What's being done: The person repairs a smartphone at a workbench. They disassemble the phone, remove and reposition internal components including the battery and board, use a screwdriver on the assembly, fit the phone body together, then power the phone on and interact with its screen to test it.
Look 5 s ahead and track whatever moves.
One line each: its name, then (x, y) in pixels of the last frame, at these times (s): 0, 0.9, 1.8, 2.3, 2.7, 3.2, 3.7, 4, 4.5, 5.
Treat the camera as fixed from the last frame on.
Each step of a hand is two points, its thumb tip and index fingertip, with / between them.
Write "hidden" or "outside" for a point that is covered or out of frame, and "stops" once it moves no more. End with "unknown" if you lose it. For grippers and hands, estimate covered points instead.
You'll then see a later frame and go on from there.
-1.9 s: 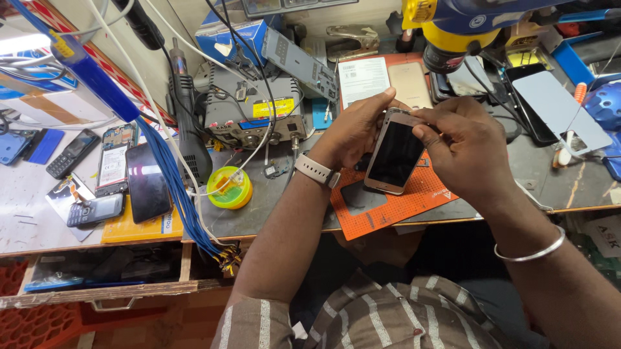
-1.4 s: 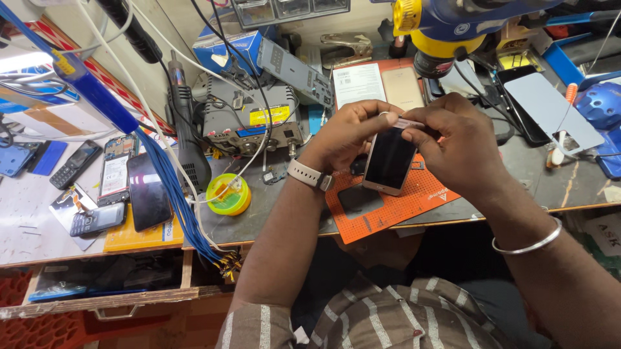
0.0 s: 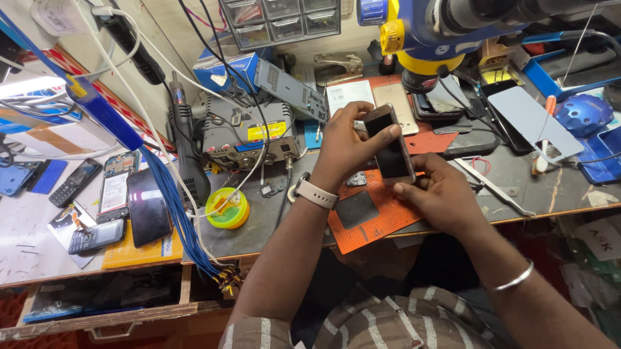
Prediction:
gold smartphone with black screen: (389, 145) (395, 157) (396, 154) (402, 160) (408, 154) (413, 156) (424, 175) (422, 168) (418, 166) (421, 152)
metallic phone housing frame: hidden (415, 156) (429, 150) (420, 152) (414, 152) hidden hidden hidden hidden hidden
left hand: (394, 132)/(371, 111) (403, 138)/(402, 107) (391, 134)/(388, 107) (405, 146)/(397, 113) (414, 148)/(403, 111) (393, 133)/(398, 118) (404, 145)/(403, 141) (404, 138)/(403, 136) (404, 136)/(405, 134) (409, 140)/(412, 136)
right hand: (399, 186)/(402, 171) (404, 190)/(388, 175) (422, 189)/(413, 155) (415, 190)/(405, 157) (412, 188)/(397, 162) (442, 177)/(409, 179) (436, 134)/(422, 142) (430, 129)/(418, 134) (422, 136)/(415, 130) (437, 116)/(432, 113)

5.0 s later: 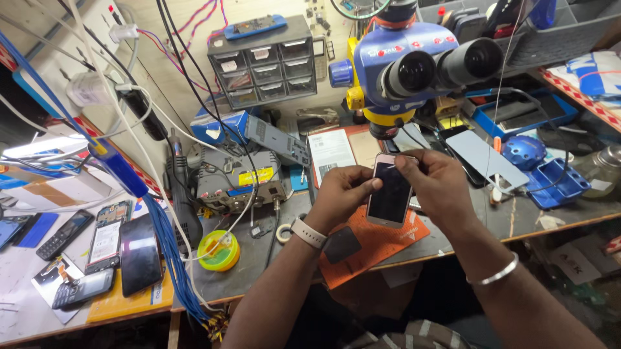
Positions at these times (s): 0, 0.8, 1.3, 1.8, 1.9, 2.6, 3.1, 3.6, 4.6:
gold smartphone with black screen: (390, 191) (395, 187) (405, 185) (411, 198) (414, 198) (418, 207) (420, 210) (413, 201) (404, 191)
left hand: (379, 181)/(381, 177) (386, 187)/(384, 191) (399, 217)/(389, 211) (394, 215)/(404, 210) (394, 211)/(405, 206) (396, 227)/(404, 169) (397, 223)/(403, 167) (396, 214)/(402, 168) (392, 217)/(395, 164)
right hand: (398, 161)/(395, 159) (404, 206)/(399, 203) (409, 199)/(412, 186) (410, 208)/(410, 193) (413, 209)/(414, 194) (413, 224)/(419, 198) (426, 220)/(413, 202) (411, 210)/(412, 190) (396, 205)/(410, 183)

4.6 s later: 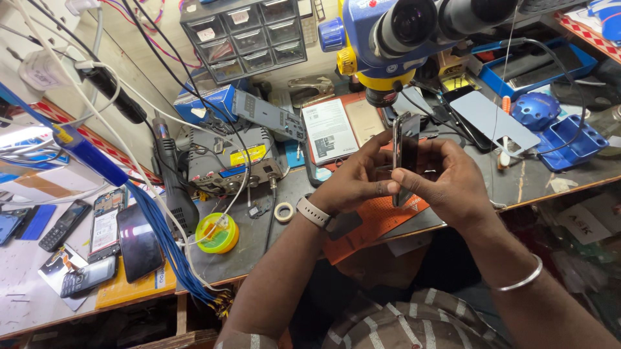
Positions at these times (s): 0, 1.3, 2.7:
gold smartphone with black screen: (408, 158) (411, 135) (568, 237)
left hand: (395, 187)/(398, 130) (403, 177)/(414, 168) (549, 260)/(546, 260)
right hand: (400, 174)/(413, 149) (399, 149)/(429, 135) (538, 287)/(550, 267)

